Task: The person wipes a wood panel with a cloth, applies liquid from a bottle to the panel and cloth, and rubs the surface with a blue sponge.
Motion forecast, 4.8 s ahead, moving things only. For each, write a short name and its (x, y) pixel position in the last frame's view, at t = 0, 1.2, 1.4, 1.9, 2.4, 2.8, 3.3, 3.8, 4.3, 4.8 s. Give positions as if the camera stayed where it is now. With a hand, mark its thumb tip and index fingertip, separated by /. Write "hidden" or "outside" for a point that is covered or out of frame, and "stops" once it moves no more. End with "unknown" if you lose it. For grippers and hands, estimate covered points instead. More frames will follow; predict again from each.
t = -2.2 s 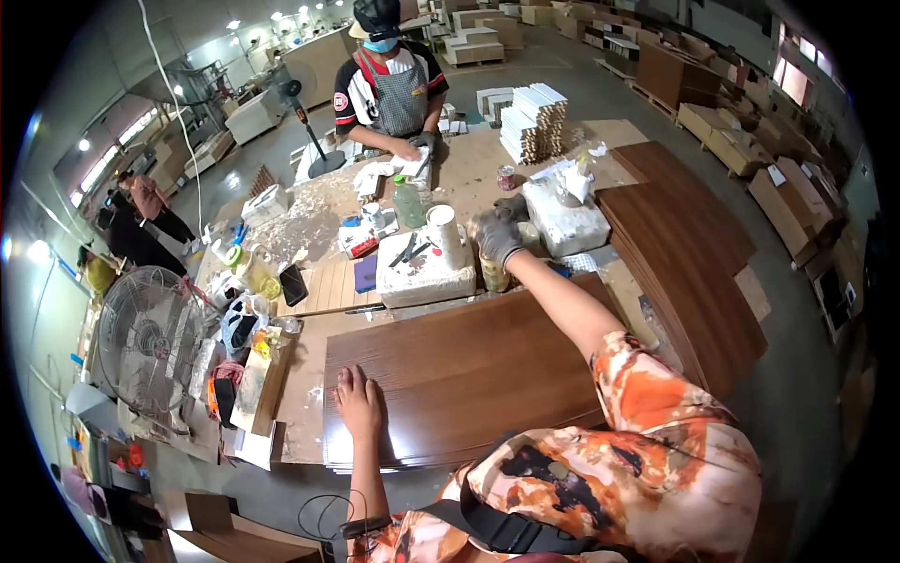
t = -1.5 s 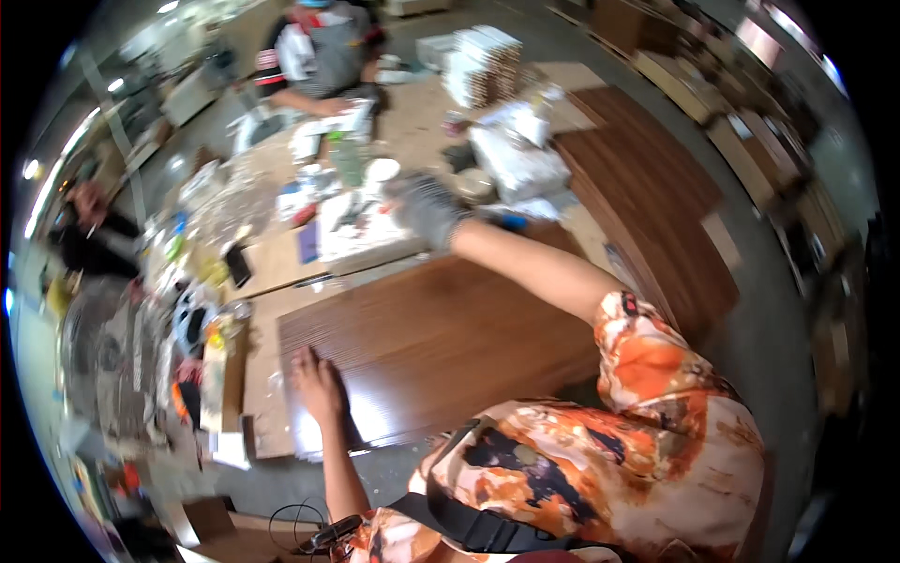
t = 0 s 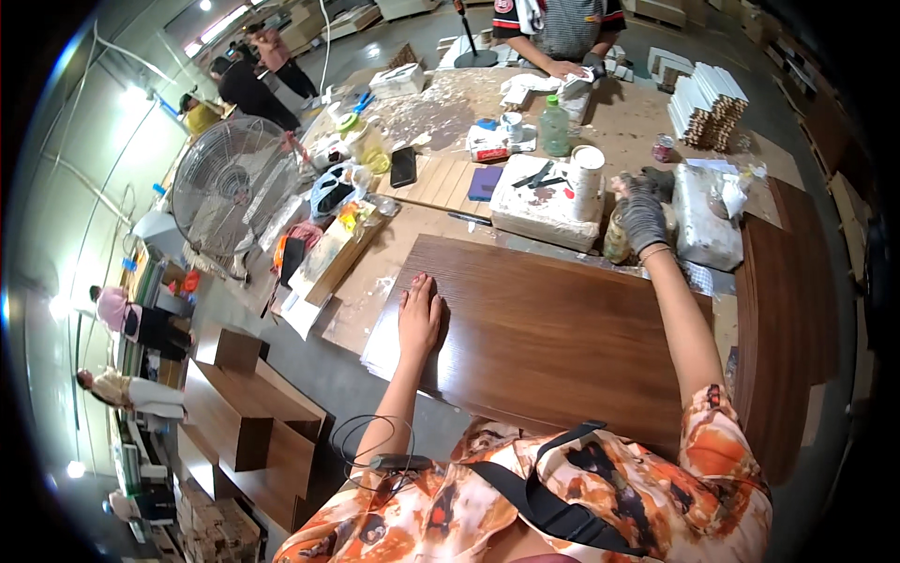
crumpled orange and white patterned cloth: (622, 186) (617, 196) (623, 198) (613, 197) (631, 195) (706, 269) (681, 234) (741, 239) (611, 203) (643, 234)
yellowish plastic bottle with orange cap: (616, 234) (613, 236) (618, 237) (609, 234) (620, 231) (737, 213) (639, 265) (676, 227) (613, 235) (614, 229)
left hand: (438, 296)/(430, 276) (598, 322)/(550, 325) (589, 353)/(533, 350) (528, 312)/(488, 318) (496, 294)/(480, 303) (482, 299)/(475, 306) (477, 300)/(468, 307) stops
right hand: (618, 199)/(613, 183) (610, 207)/(616, 193) (621, 205)/(626, 190) (619, 204)/(624, 191) (641, 199)/(641, 196) (732, 229)/(721, 223) (682, 231)/(697, 222) (732, 221)/(727, 221) (611, 210)/(615, 193) (634, 243)/(638, 224)

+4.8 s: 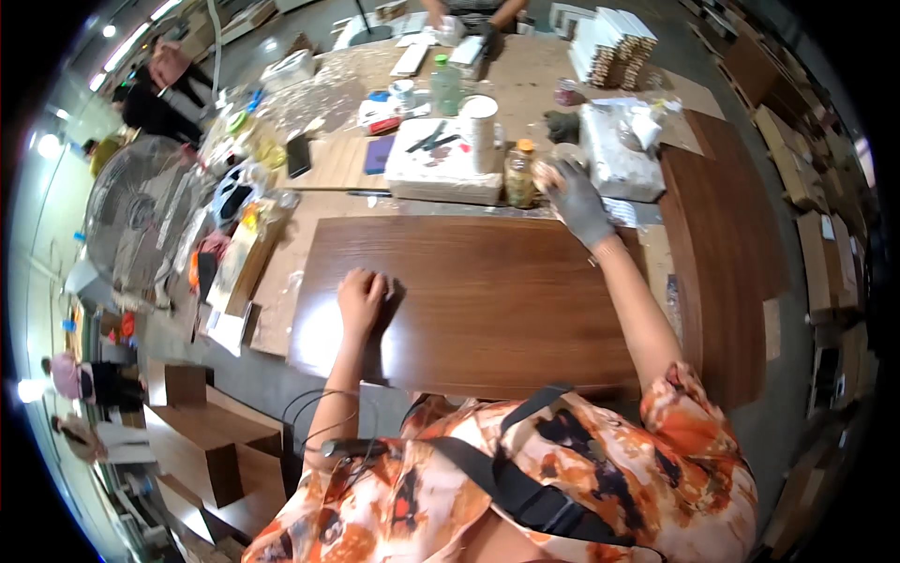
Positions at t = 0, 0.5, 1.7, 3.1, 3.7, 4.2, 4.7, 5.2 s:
crumpled orange and white patterned cloth: (550, 177) (547, 290) (372, 345) (410, 352) (427, 354) (565, 378) (656, 407) (518, 367)
left hand: (381, 275)/(378, 288) (343, 302)/(335, 276) (332, 288)/(330, 265) (274, 347)/(300, 343) (349, 306)/(349, 277) (341, 312)/(343, 283) (326, 314)/(329, 286) (334, 314)/(336, 288)
right hand: (541, 188)/(543, 168) (516, 296)/(523, 272) (355, 365)/(346, 343) (383, 363)/(379, 339) (401, 368)/(397, 345) (556, 381)/(573, 359) (650, 391)/(660, 377) (485, 363)/(494, 342)

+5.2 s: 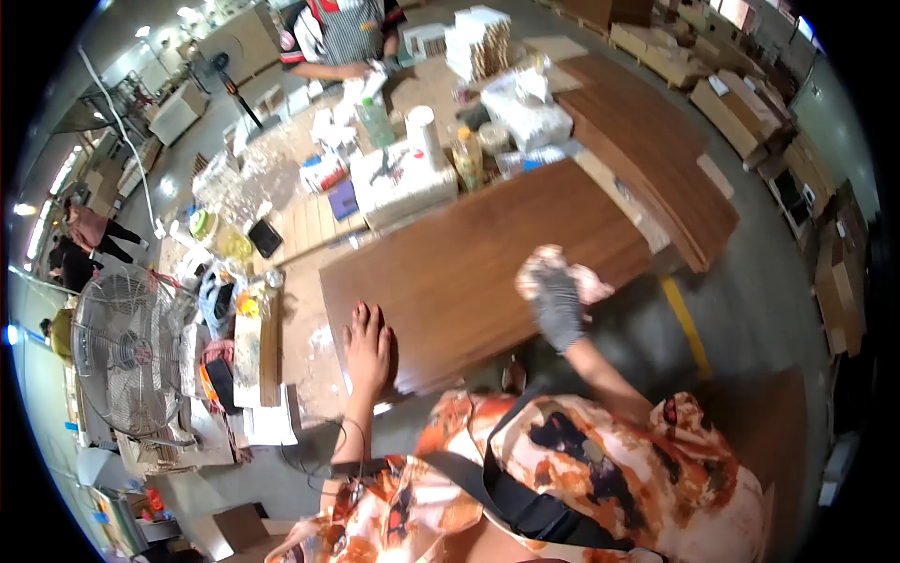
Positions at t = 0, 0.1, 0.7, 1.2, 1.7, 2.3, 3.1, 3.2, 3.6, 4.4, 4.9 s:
crumpled orange and white patterned cloth: (557, 276) (490, 308) (453, 328) (481, 330) (446, 338) (451, 338) (575, 285) (533, 301) (642, 260) (490, 266) (561, 253)
left hand: (384, 331)/(373, 308) (378, 327)/(371, 304) (356, 327)/(332, 315) (358, 329)/(334, 312) (383, 330)/(367, 305) (409, 331)/(394, 307) (432, 367)/(396, 311) (428, 367)/(394, 312) (427, 368)/(390, 312) (440, 361)/(407, 316) (375, 364)/(345, 340)
right hand: (532, 290)/(528, 272) (476, 334)/(461, 318) (449, 363)/(427, 356) (468, 364)/(447, 352) (435, 375)/(411, 353) (435, 378)/(420, 360) (543, 297)/(540, 275) (516, 314)/(511, 289) (631, 262)/(629, 244) (490, 278)/(480, 260) (543, 267)/(539, 252)

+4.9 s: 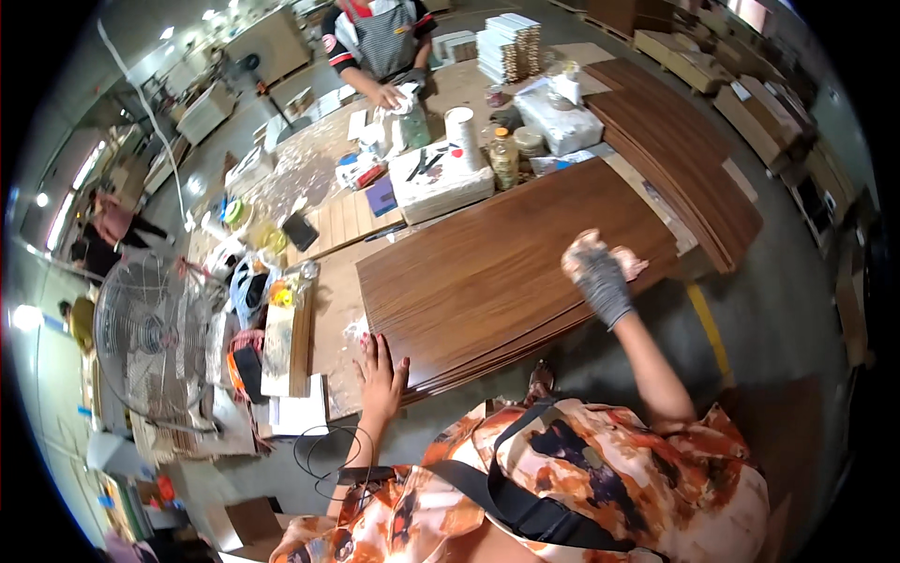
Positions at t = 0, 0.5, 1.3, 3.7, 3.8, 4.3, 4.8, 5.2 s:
crumpled orange and white patterned cloth: (598, 258) (466, 314) (572, 273) (606, 185) (609, 186) (494, 227) (621, 254) (613, 260)
left hand: (405, 361)/(376, 335) (391, 353)/(370, 331) (474, 309)/(463, 279) (500, 303)/(479, 280) (452, 321)/(424, 305) (409, 355)/(386, 339) (410, 337)/(399, 314) (512, 317)/(483, 279)
right hand: (579, 271)/(575, 256) (450, 336)/(438, 321) (532, 287)/(533, 265) (595, 192)/(594, 175) (594, 191)/(592, 175) (476, 244)/(470, 237) (594, 267)/(588, 254) (598, 278)/(595, 252)

